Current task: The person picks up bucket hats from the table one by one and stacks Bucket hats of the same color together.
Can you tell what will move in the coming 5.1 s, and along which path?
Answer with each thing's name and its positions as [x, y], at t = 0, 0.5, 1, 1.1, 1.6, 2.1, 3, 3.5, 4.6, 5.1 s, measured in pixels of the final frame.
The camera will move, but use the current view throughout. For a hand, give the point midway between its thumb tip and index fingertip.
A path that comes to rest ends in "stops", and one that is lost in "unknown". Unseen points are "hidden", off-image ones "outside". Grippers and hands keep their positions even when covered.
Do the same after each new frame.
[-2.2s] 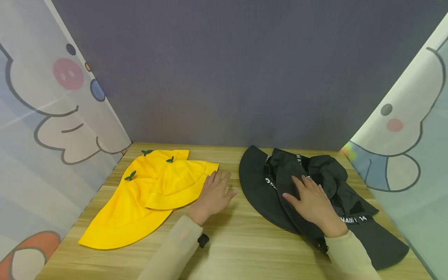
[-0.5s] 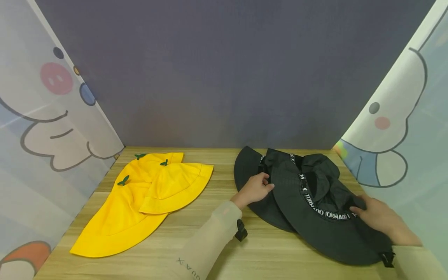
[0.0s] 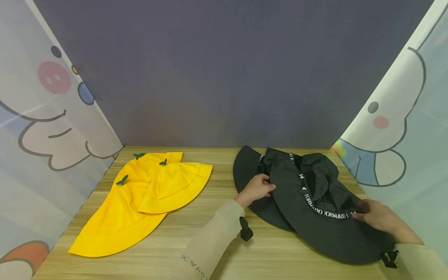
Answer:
black bucket hat with lettered band: [322, 208] [322, 209] [318, 210] [315, 210] [301, 208] [285, 207] [254, 212] [240, 218] [239, 226] [239, 226]
left hand: [275, 184] [275, 184] [271, 178] [269, 180] [248, 181] [231, 183] [200, 197] [193, 203] [207, 220] [210, 223]

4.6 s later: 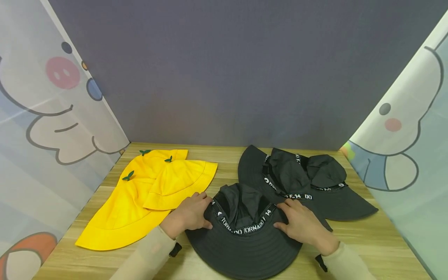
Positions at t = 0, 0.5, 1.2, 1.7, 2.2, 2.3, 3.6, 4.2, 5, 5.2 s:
black bucket hat with lettered band: [283, 187] [283, 187] [283, 187] [282, 185] [284, 184] [286, 184] [296, 183] [298, 183] stops
left hand: [210, 219] [213, 221] [214, 223] [214, 223] [213, 223] [214, 223] [226, 193] [244, 171] [247, 162] [248, 164]
right hand: [278, 221] [277, 221] [307, 211] [311, 213] [317, 205] [320, 202] [339, 194] [338, 193] [338, 189] [338, 189]

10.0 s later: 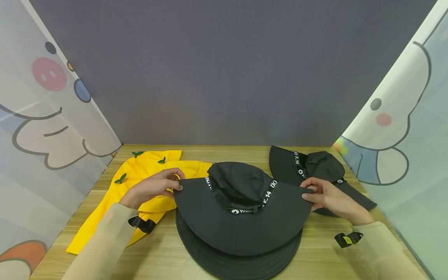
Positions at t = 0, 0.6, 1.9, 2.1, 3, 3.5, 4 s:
black bucket hat with lettered band: [241, 207] [240, 223] [241, 228] [241, 228] [247, 223] stops
left hand: [180, 188] [177, 205] [193, 218] [194, 219] [202, 214] stops
right hand: [304, 194] [303, 213] [282, 224] [281, 225] [286, 216] [290, 216] [310, 199]

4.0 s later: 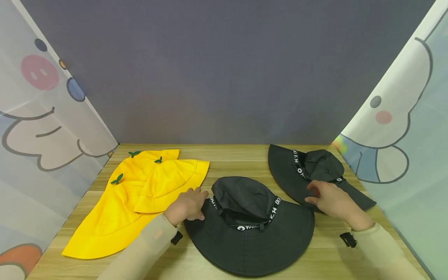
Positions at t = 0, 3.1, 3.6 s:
black bucket hat with lettered band: [318, 178] [313, 180] [305, 177]
left hand: [202, 213] [249, 172] [265, 168]
right hand: [310, 199] [360, 196] [353, 190]

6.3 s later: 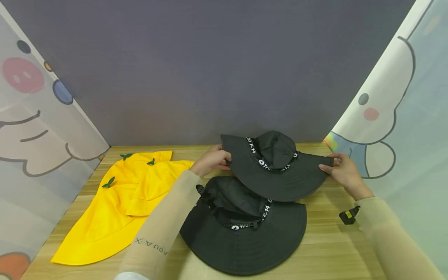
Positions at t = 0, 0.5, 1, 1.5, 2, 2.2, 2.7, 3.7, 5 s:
black bucket hat with lettered band: [274, 165] [261, 167] [249, 176] [245, 187] [243, 201] [243, 207] [243, 212] [241, 222] [240, 223]
left hand: [230, 154] [211, 160] [198, 170] [189, 184] [187, 201] [186, 210] [182, 202] [190, 204] [213, 231]
right hand: [329, 161] [314, 162] [305, 168] [299, 177] [301, 191] [299, 196] [296, 203] [283, 206] [262, 229]

